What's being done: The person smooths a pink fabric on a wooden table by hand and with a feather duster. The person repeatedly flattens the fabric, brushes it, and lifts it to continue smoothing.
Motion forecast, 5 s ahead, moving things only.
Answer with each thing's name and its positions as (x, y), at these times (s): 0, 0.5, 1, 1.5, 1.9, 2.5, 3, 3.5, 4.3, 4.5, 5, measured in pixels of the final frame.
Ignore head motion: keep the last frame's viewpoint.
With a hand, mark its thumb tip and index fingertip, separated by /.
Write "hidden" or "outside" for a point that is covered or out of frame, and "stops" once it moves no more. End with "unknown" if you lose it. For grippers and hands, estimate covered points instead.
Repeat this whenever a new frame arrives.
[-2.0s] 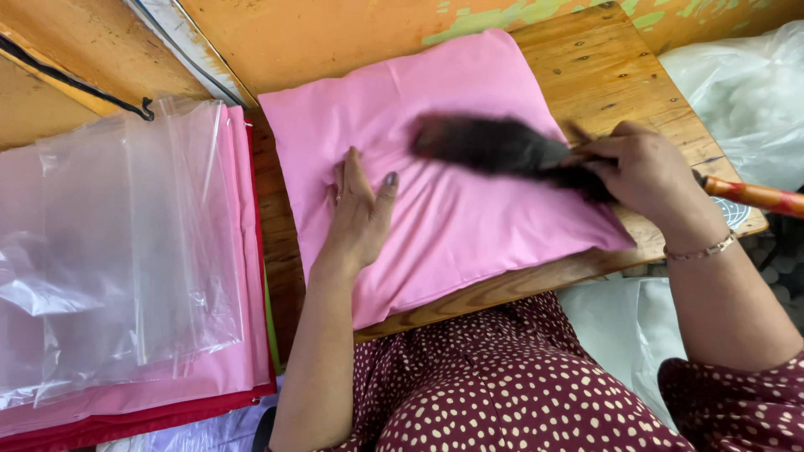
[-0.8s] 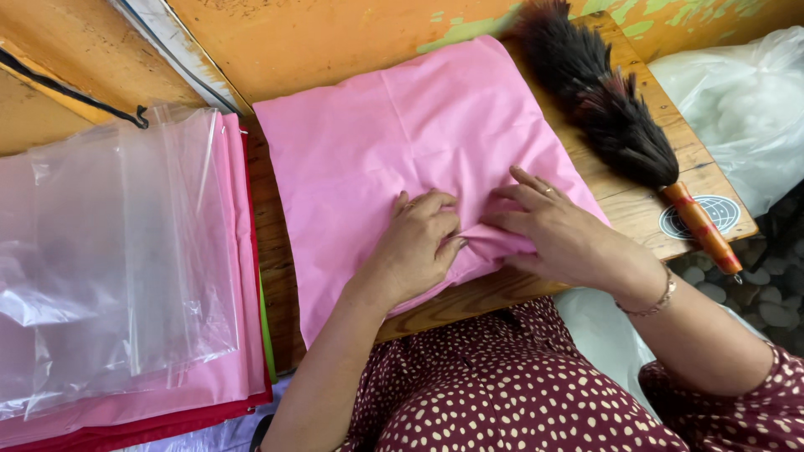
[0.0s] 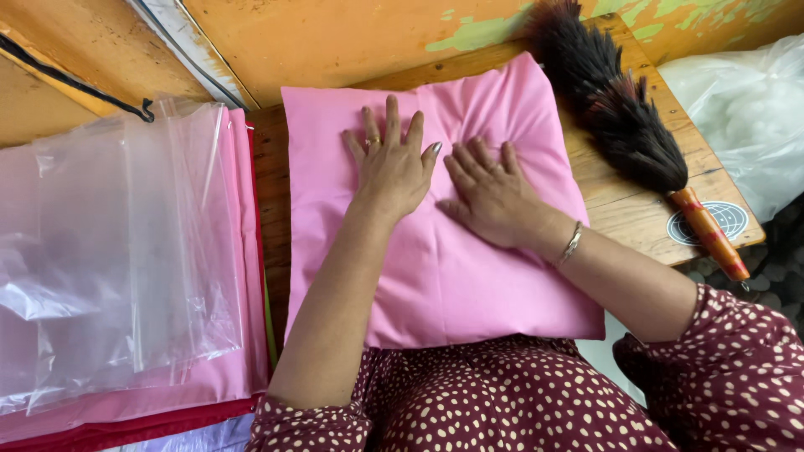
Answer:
left hand: (437, 146)/(418, 117) (433, 171)/(414, 144) (436, 177)/(410, 140) (452, 117)/(433, 102) (437, 114)/(438, 119) (428, 141)/(407, 149) (431, 184)/(387, 159) (435, 188)/(437, 177) (451, 192)/(419, 149) (433, 191)/(419, 148) (405, 201)/(360, 191)
right hand: (437, 202)/(446, 158) (459, 205)/(459, 169) (496, 126)/(524, 92) (468, 116)/(472, 103) (472, 100)/(484, 114) (507, 110)/(528, 70) (473, 148)/(486, 146) (465, 157)/(476, 162) (469, 157)/(479, 156) stops

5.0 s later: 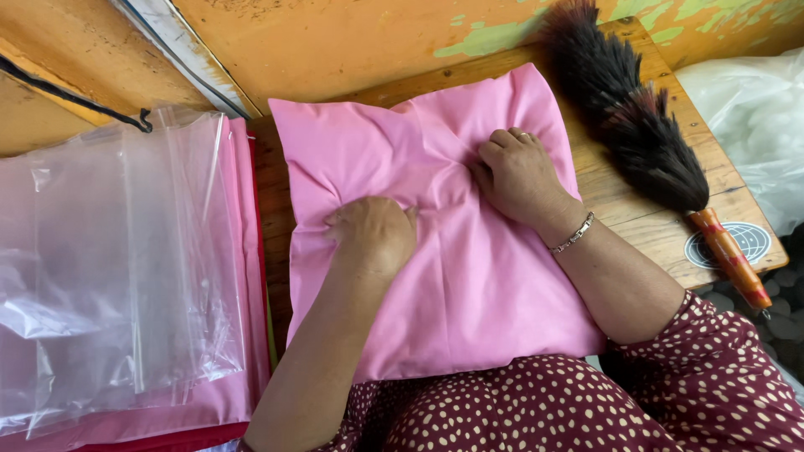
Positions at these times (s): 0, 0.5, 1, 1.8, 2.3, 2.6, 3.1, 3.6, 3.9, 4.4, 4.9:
pink fabric cushion: (437, 229) (454, 224) (449, 212) (448, 207) (445, 208) (447, 210) (446, 210) (444, 214) (435, 215) (440, 175) (441, 188)
left hand: (411, 214)/(365, 203) (466, 218)/(424, 186) (414, 192)/(396, 186) (415, 185)/(397, 170) (425, 161)/(403, 137) (434, 164)/(409, 142) (435, 166)/(405, 141) (419, 186)/(394, 149) (395, 221)/(361, 171) (395, 172)/(346, 108) (429, 191)/(397, 150)
right hand: (475, 167)/(489, 165) (481, 166)/(486, 162) (446, 182)/(449, 171) (463, 166)/(474, 147) (448, 195)/(433, 178) (448, 185)/(439, 160) (449, 194)/(430, 167) (469, 163)/(466, 130) (446, 251)/(444, 184) (491, 185)/(477, 159) (424, 310)/(406, 255)

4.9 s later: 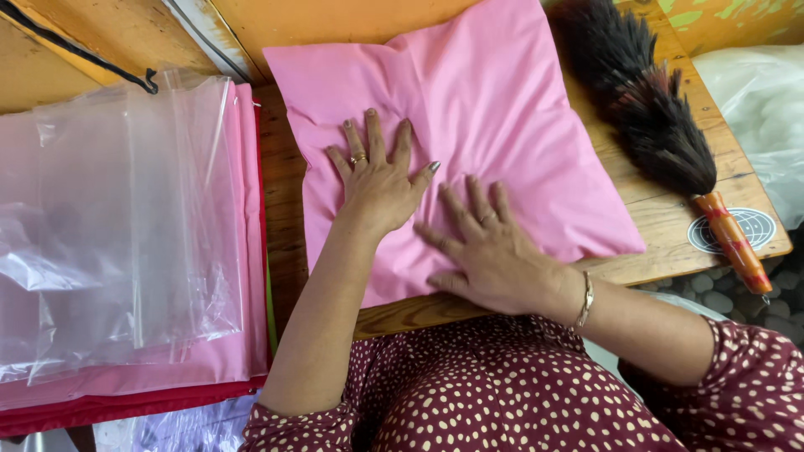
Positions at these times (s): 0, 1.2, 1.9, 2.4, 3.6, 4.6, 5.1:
pink fabric cushion: (446, 157) (440, 126) (441, 162) (440, 161) (445, 174) stops
left hand: (433, 161)/(404, 119) (375, 222)/(370, 183) (403, 181)/(376, 148) (391, 106)/(372, 95) (411, 154)/(399, 112) (442, 116)/(432, 90) (441, 119)/(431, 92)
right hand: (423, 278)/(408, 223) (496, 210)/(497, 187) (425, 278)/(414, 246) (439, 122)/(440, 114) (454, 136)/(461, 108) (469, 104)/(466, 86) (478, 76)/(488, 47)

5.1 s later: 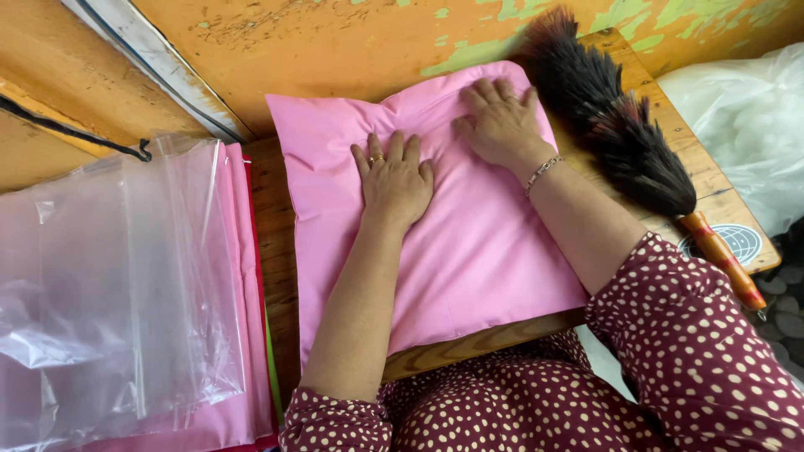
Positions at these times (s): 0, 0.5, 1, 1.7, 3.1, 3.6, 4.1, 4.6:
left hand: (424, 162)/(413, 136) (424, 162)/(415, 135) (432, 156)/(415, 115) (457, 158)/(434, 123) (392, 151)/(359, 123) (386, 148)/(359, 123) (376, 144)/(350, 122) (378, 146)/(351, 122)
right hand: (457, 118)/(463, 89) (447, 114)/(460, 84) (482, 103)/(496, 72) (507, 119)/(504, 105) (430, 145)/(434, 109) (455, 119)/(463, 86) (411, 179)/(418, 128) (406, 211)/(404, 149)

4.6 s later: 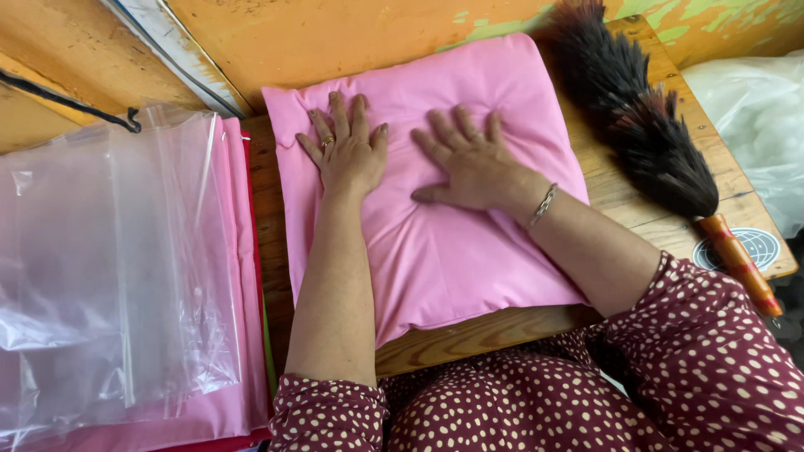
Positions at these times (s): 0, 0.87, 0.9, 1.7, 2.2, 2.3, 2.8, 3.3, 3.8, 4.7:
pink fabric cushion: (425, 191) (435, 193) (434, 193) (443, 194) (445, 197) (443, 199) (439, 205) (432, 204) (436, 202) (442, 207)
black feather duster with orange handle: (658, 152) (658, 152) (658, 152) (658, 152) (658, 152) (658, 152) (652, 143) (509, 220) (507, 209) (625, 132)
left hand: (385, 127)/(356, 100) (385, 125)/(358, 98) (385, 125)/(358, 98) (481, 199)/(452, 151) (373, 229)/(327, 197) (429, 235)/(387, 192) (462, 238)/(424, 188) (469, 257)/(430, 215) (468, 256)/(436, 216) (518, 311)/(470, 208)
right hand: (413, 198)/(414, 131) (504, 212)/(543, 154) (512, 205)/(559, 150) (452, 272)/(472, 199) (463, 269)/(494, 198) (459, 270)/(489, 198) (653, 177)/(674, 119) (534, 215)/(500, 204) (534, 213)/(501, 194) (639, 136)/(636, 112)

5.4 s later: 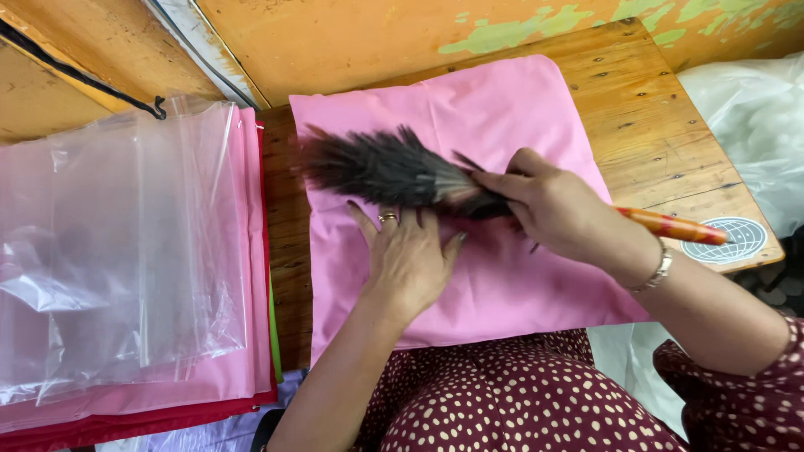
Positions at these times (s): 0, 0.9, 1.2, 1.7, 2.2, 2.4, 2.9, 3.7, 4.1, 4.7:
pink fabric cushion: (455, 207) (456, 207) (450, 206) (453, 208) (453, 209) (453, 207) (434, 167) (432, 174) (436, 176) (459, 190)
black feather duster with orange handle: (487, 195) (551, 151) (477, 188) (435, 196) (606, 150) (537, 211) (562, 207) (520, 216) (608, 148) (562, 133)
left hand: (466, 239)/(430, 216) (455, 229)/(423, 189) (456, 233)/(421, 203) (454, 230)/(422, 207) (423, 247)/(390, 208) (442, 201)/(421, 182) (389, 140)/(384, 105) (358, 108)/(378, 111) (397, 149)/(374, 121) (403, 145)/(373, 131)
right hand: (507, 204)/(480, 175) (565, 159)/(545, 139) (505, 200)/(467, 172) (455, 198)/(428, 183) (635, 166)/(619, 145) (566, 223)/(533, 187) (589, 211)/(560, 176) (539, 227)/(513, 212) (622, 153)/(634, 153) (536, 118)/(561, 126)

